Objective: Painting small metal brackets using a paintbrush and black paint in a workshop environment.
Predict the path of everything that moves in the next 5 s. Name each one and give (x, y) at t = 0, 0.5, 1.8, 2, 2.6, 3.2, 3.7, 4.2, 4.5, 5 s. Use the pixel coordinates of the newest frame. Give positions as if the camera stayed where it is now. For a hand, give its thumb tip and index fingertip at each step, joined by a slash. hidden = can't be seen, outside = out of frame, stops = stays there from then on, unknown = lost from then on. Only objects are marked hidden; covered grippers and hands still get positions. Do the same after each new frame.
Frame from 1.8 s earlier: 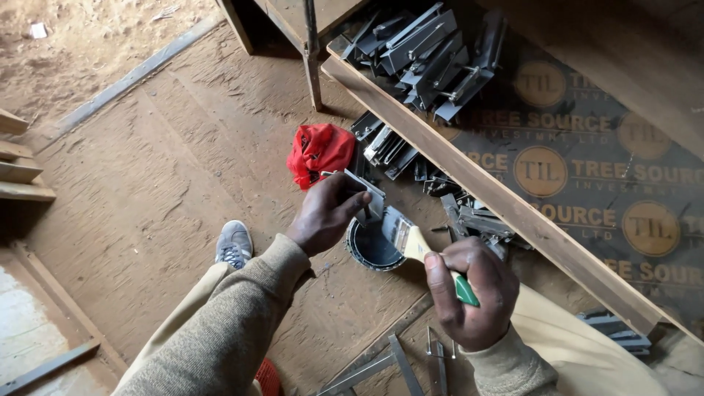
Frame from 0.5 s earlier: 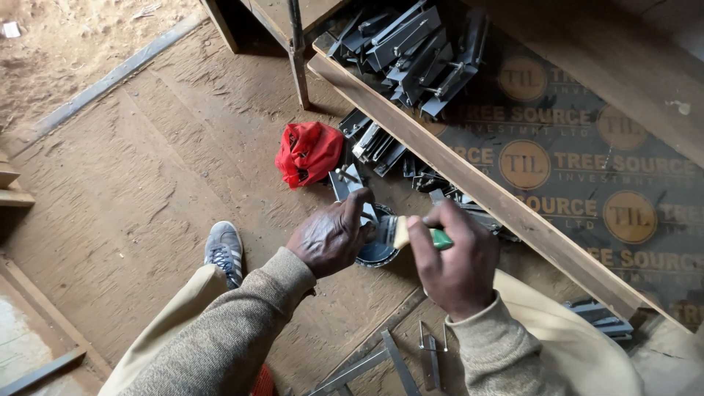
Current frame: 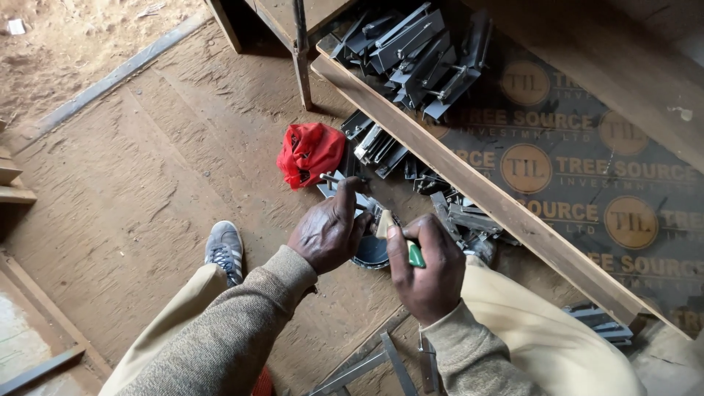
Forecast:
paintbrush with green-tipped handle: (388, 227) (388, 225) (419, 223) (431, 228) (566, 183) (570, 190) (575, 191) (566, 190) (575, 175) (484, 167)
gray painted metal bracket: (341, 194) (331, 185) (362, 206) (362, 201) (383, 177) outside (461, 52) (456, 67) stops
left hand: (369, 216)/(363, 190) (358, 210)/(348, 177) (360, 204)/(359, 200) (358, 198)/(354, 196) (364, 171)/(367, 175) (472, 8)/(473, 2) (432, 64)/(428, 68) (390, 122)/(394, 123) (326, 206)/(330, 208) (302, 241)/(299, 244)
right hand: (397, 228)/(402, 245) (397, 234)/(406, 249) (446, 208)/(449, 227) (447, 212)/(451, 226) (611, 181)/(603, 197) (607, 200)/(601, 211) (614, 199)/(606, 210) (602, 197)/(595, 208) (612, 185)/(603, 195) (501, 187)/(494, 175)

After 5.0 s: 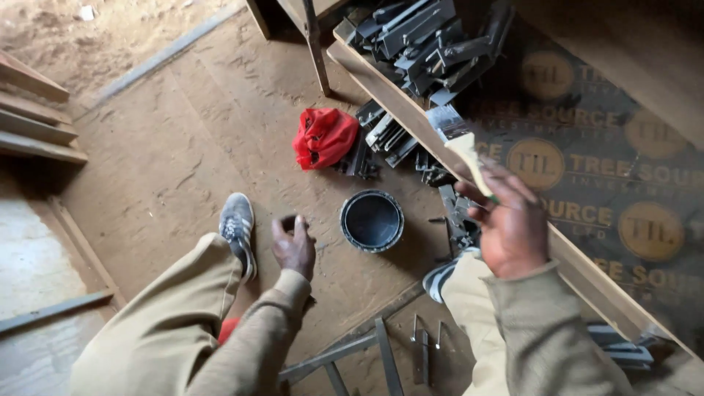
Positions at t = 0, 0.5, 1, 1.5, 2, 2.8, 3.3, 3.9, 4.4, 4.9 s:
paintbrush with green-tipped handle: (464, 148) (414, 212) (407, 220) (403, 219) (381, 198) stops
unpainted metal bracket with bolts and nuts: hidden (353, 160) (353, 160) (353, 160) (365, 162) (361, 167) (359, 160) (289, 206) (236, 226) (254, 221)
left hand: (301, 217)/(298, 219) (286, 147)/(293, 156) (221, 116)/(227, 123) (159, 137)/(168, 144) (199, 149)/(203, 153) (224, 150)/(235, 158) (229, 138)/(237, 142) (334, 227)/(307, 204) (243, 190)/(258, 194) (252, 172)/(283, 196)
right hand: (486, 173)/(483, 161) (425, 227)/(427, 226) (409, 237)/(422, 241) (419, 225)/(427, 239) (374, 163)/(384, 160) (354, 175)/(371, 176) (358, 153)/(368, 157) (314, 241)/(320, 227) (295, 176)/(291, 175) (259, 182)/(270, 176)

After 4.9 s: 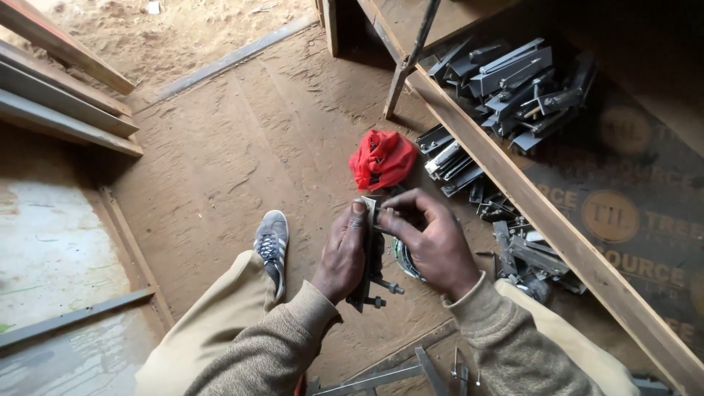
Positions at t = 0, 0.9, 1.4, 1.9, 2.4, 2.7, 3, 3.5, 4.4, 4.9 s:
unpainted metal bracket with bolts and nuts: (366, 253) (363, 312) (328, 271) (364, 242) (390, 228) (390, 232) (388, 233) (380, 236) (373, 238) (360, 239)
left hand: (352, 199)/(373, 223) (353, 232)/(370, 254) (335, 242)/(354, 271) (360, 206)/(370, 235) (381, 186)/(399, 205) (379, 184)/(398, 204) (377, 182)/(398, 203) (370, 177)/(395, 200) (365, 178)/(392, 207) (340, 179)/(377, 205)
right hand: (375, 215)/(380, 208) (407, 274)/(396, 257) (377, 262)/(378, 252) (399, 218)/(396, 224) (423, 200)/(413, 198) (418, 201)/(417, 199) (411, 199)/(412, 189) (393, 217)/(411, 181) (405, 197)/(400, 186) (394, 187)/(395, 195)

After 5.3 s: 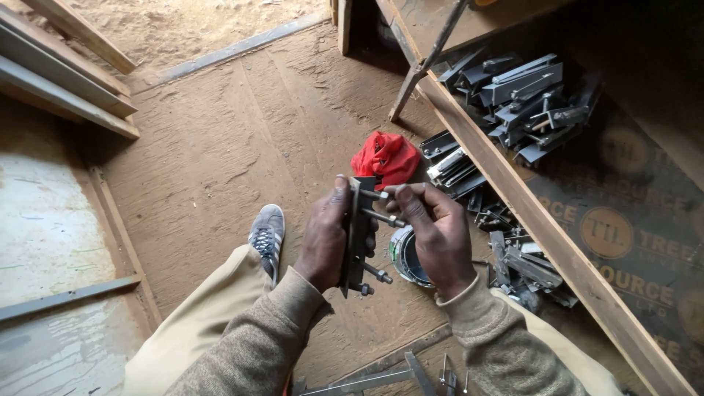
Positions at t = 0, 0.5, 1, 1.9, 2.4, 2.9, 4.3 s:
unpainted metal bracket with bolts and nuts: (357, 234) (361, 235) (367, 234) (383, 229) (378, 224) (370, 228) (374, 233)
left hand: (340, 176)/(369, 206) (349, 180)/(369, 206) (359, 180)/(377, 207) (379, 173)/(395, 200) (374, 172)/(385, 199) (396, 179)/(379, 190) (391, 199)/(372, 203)
right hand: (402, 186)/(388, 189) (377, 206)/(383, 189) (395, 200)/(390, 187) (410, 193)/(407, 191) (416, 188)/(403, 211) (409, 192)/(405, 197) (407, 200)/(411, 175)

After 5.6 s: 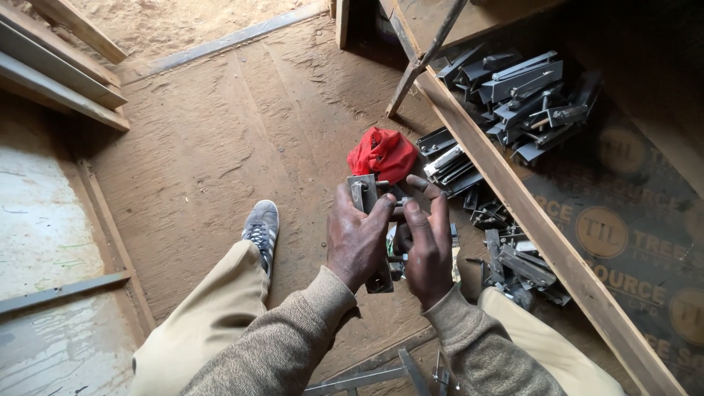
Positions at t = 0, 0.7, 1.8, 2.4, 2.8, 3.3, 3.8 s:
unpainted metal bracket with bolts and nuts: (371, 232) (371, 232) (361, 229) (340, 217) stops
left hand: (391, 195)/(370, 197) (390, 196)/(369, 200) (385, 194)/(362, 195) (350, 177)/(328, 184) (340, 178)/(321, 187) (344, 179)/(324, 187) (340, 178)/(318, 185)
right hand: (410, 200)/(407, 174) (411, 202)/(407, 179) (403, 196)/(397, 186) (373, 227)/(370, 227) (389, 233)/(374, 210) (384, 226)/(369, 214) (381, 237)/(372, 210)

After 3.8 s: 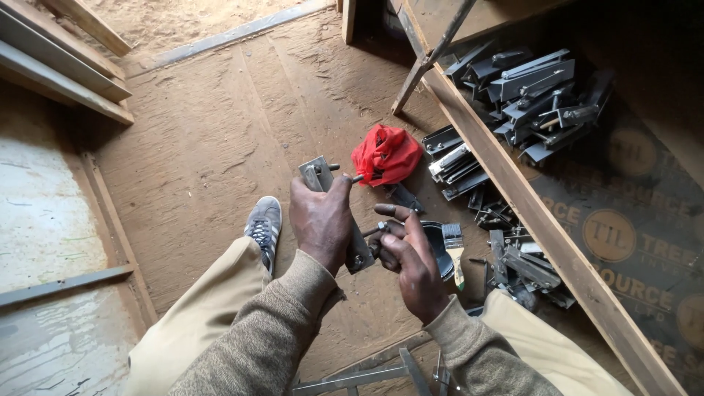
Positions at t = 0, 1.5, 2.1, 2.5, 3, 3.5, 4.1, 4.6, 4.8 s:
left hand: (345, 176)/(323, 182) (357, 176)/(334, 185) (358, 174)/(335, 180) (355, 175)/(331, 180) (343, 172)/(323, 181) (344, 163)/(334, 173) stops
right hand: (386, 237)/(377, 209) (395, 224)/(381, 197) (402, 221)/(377, 209) (394, 231)/(391, 214) (389, 222)/(371, 238) (386, 230)/(362, 232) (389, 233)/(364, 226) (394, 231)/(364, 226) (396, 236)/(367, 223)

